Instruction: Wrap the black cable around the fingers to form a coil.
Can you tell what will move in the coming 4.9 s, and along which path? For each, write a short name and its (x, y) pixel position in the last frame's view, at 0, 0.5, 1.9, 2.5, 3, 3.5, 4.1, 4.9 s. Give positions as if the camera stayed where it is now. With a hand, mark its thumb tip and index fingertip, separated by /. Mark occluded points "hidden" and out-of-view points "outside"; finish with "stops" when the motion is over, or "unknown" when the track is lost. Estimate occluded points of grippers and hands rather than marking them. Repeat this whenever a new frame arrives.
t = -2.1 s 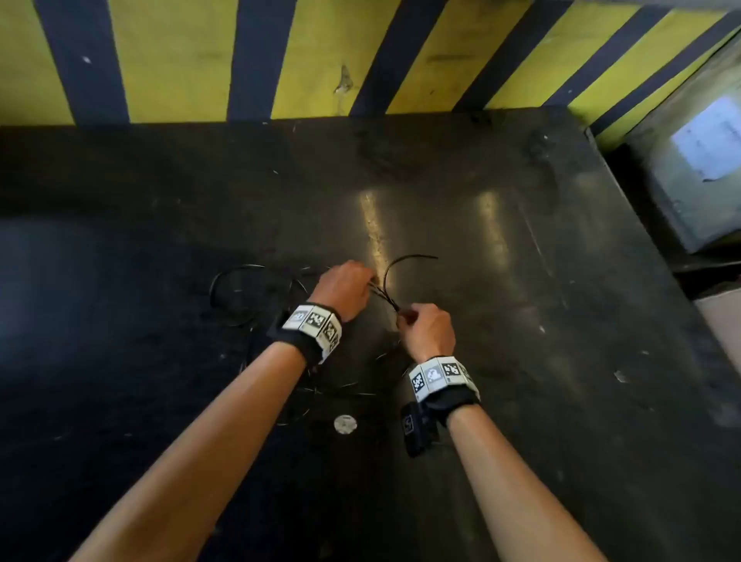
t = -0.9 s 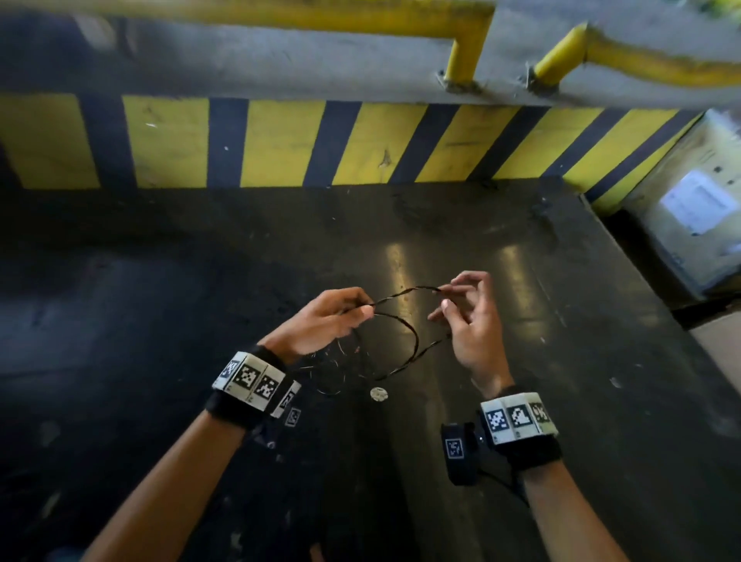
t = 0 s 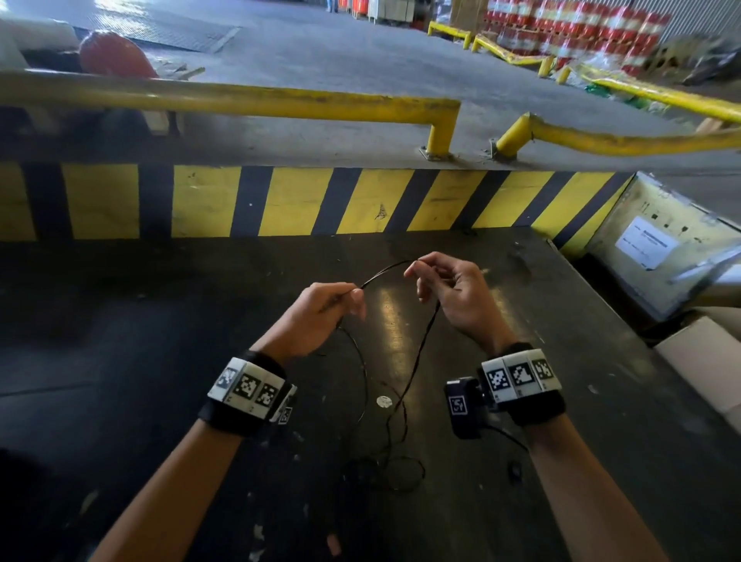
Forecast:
thin black cable: (388, 371) (390, 386) (396, 395) (411, 372) (355, 353) (400, 342) (354, 320) (360, 335)
left hand: (358, 292)/(362, 319) (372, 235)/(407, 232) (361, 210)/(374, 215) (396, 284)/(423, 290) (317, 196)/(332, 199) (369, 290)/(393, 290) (325, 234)/(349, 223) (357, 304)/(392, 309)
right hand: (416, 266)/(407, 277) (401, 260)/(381, 268) (404, 317)/(393, 327) (401, 231)/(407, 250) (364, 350)/(364, 394) (380, 233)/(387, 245) (360, 336)/(360, 370) (387, 273)/(383, 285)

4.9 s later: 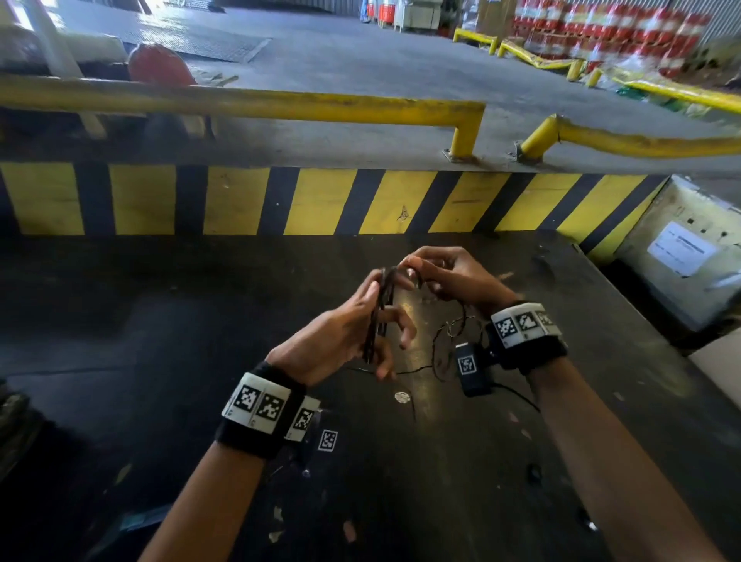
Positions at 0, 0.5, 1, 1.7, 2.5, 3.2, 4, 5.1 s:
thin black cable: (382, 319) (375, 278) (373, 222) (344, 193) (376, 263) (374, 250) (363, 274) (381, 287)
left hand: (380, 286)/(414, 292) (364, 228)/(400, 220) (331, 128)/(359, 123) (307, 111)/(327, 106) (381, 242)/(393, 248) (372, 212)/(415, 219) (372, 246)/(392, 252) (382, 278)/(383, 281)
right hand: (409, 261)/(405, 274) (404, 304)/(394, 322) (403, 290)/(378, 294) (404, 295)/(392, 316) (426, 202)/(426, 237) (401, 205)/(396, 256) (390, 228)/(389, 226) (396, 297)/(395, 295)

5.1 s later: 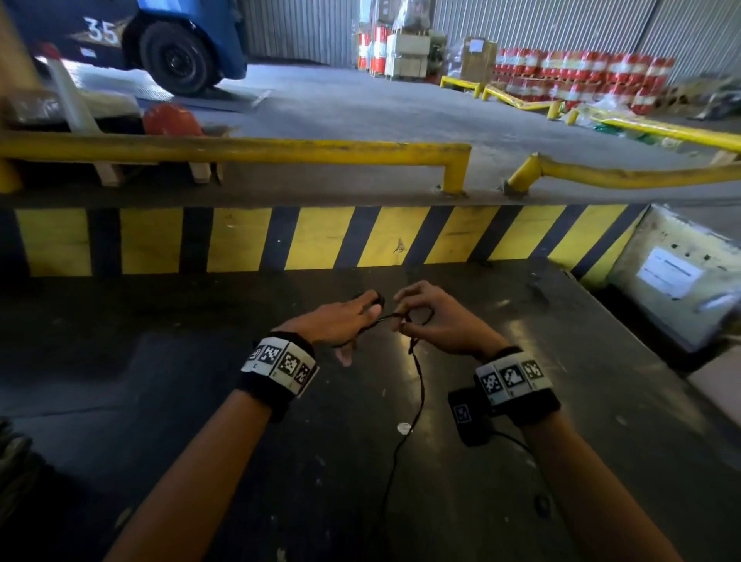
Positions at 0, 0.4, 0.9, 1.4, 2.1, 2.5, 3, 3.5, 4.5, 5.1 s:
thin black cable: (380, 319) (367, 337) (350, 360) (337, 353) (352, 360) (349, 346) (356, 365) (334, 388) (345, 370) (334, 418)
left hand: (380, 310)/(381, 313) (382, 315)/(390, 332) (358, 339)/(376, 361) (338, 333)/(359, 352) (356, 343)/(379, 358) (347, 331)/(376, 349) (359, 351)/(379, 371) (345, 370)/(359, 393) (347, 355)/(371, 372) (345, 397)/(358, 424)
right hand: (395, 327)/(394, 325) (392, 314)/(404, 289) (417, 326)/(409, 322) (410, 320)/(407, 324) (390, 313)/(384, 301) (397, 332)/(392, 319) (412, 297)/(405, 304) (437, 287)/(435, 288) (384, 345)/(381, 352) (445, 297)/(444, 297)

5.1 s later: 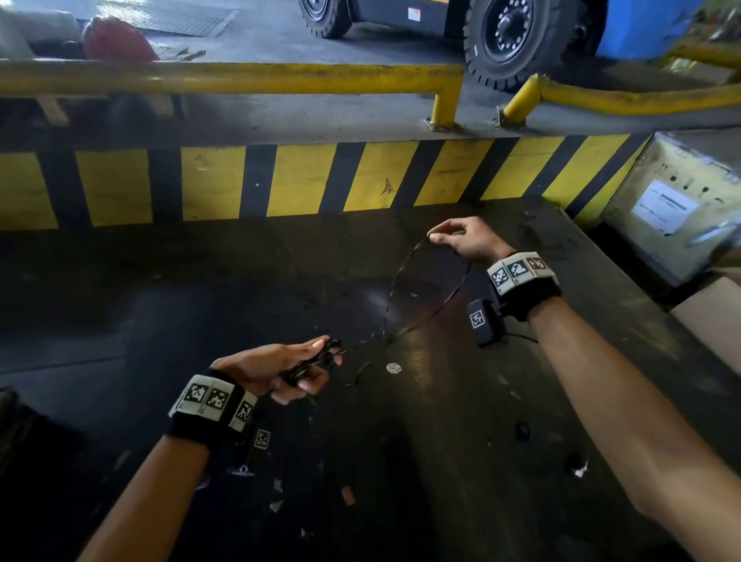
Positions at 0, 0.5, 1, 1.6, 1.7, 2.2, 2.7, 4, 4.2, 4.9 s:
thin black cable: (317, 360) (326, 324) (310, 332) (327, 315) (324, 313) (298, 290) (323, 285) (284, 240) (327, 282) (320, 234)
left hand: (326, 339)/(341, 364) (331, 310)/(351, 326) (312, 317)/(325, 342) (324, 295)/(351, 314) (319, 295)/(356, 310) (290, 268)/(320, 280) (315, 264)/(345, 276) (293, 220)/(300, 219) (330, 264)/(342, 262) (318, 212)/(335, 206)
right hand: (431, 234)/(430, 234) (376, 320)/(377, 338) (476, 268)/(466, 287) (397, 293)/(371, 283) (378, 294)/(350, 290) (406, 318)/(403, 336) (357, 242)/(342, 259) (362, 274)/(375, 303) (396, 199)/(397, 221) (356, 313)/(367, 344)

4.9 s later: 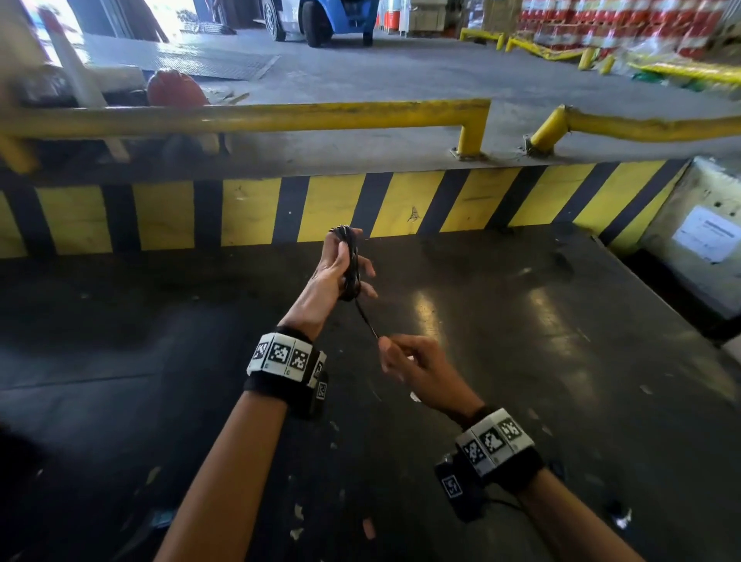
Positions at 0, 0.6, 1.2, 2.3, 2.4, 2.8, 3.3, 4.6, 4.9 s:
thin black cable: (348, 264) (386, 303) (353, 308) (321, 285) (327, 289) (356, 330) (305, 287) (392, 386) (409, 392)
left hand: (347, 243)/(363, 238) (387, 283)/(410, 279) (364, 299)/(367, 296) (304, 259)/(337, 248) (312, 264)/(344, 256) (345, 301)/(385, 310) (291, 262)/(310, 256) (371, 339)/(389, 377) (389, 344)/(403, 389)
right hand: (381, 340)/(391, 372) (397, 260)/(403, 283) (385, 311)/(392, 332) (384, 310)/(369, 314) (392, 297)/(379, 293) (365, 264)/(347, 286) (343, 354)/(340, 376) (379, 383)/(379, 349) (405, 366)/(402, 354)

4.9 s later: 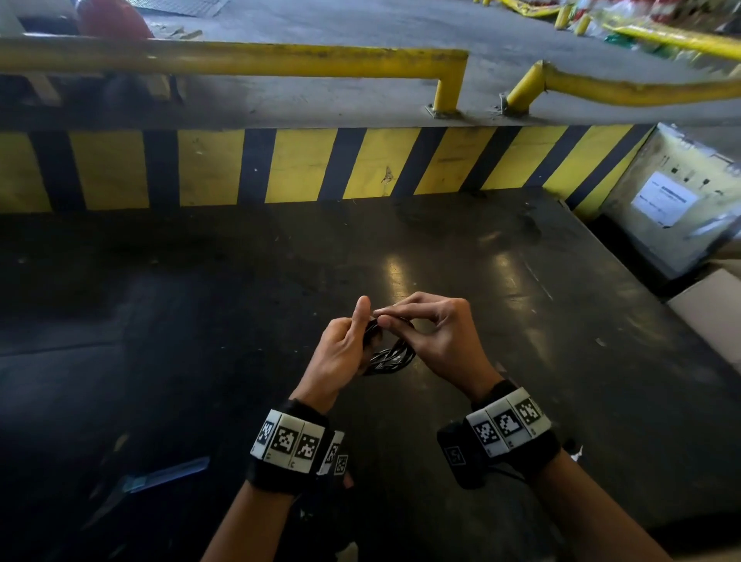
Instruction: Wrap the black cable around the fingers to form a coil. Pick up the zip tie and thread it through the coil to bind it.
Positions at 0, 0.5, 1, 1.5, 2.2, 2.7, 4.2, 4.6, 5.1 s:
thin black cable: (388, 345) (435, 367) (473, 460) (483, 464) (479, 441) (474, 463) (434, 454) (423, 460) (404, 455)
black tie with white tag: (573, 451) (573, 451) (573, 451) (572, 447) (518, 427) (490, 419) (472, 457) (462, 461) (452, 459)
left hand: (367, 299)/(382, 343) (422, 347)/(422, 361) (472, 436)/(470, 453) (482, 441)/(482, 455) (475, 419)/(473, 439) (474, 440)/(462, 460) (435, 431)/(430, 453) (425, 438)/(422, 457) (406, 435)/(402, 455)
right hand: (383, 320)/(380, 309) (439, 341)/(439, 336) (528, 464)/(526, 457) (578, 441)/(583, 457) (516, 427)/(525, 424) (484, 417)/(490, 412) (470, 456)/(470, 452) (461, 463)/(473, 463) (454, 459)/(462, 453)

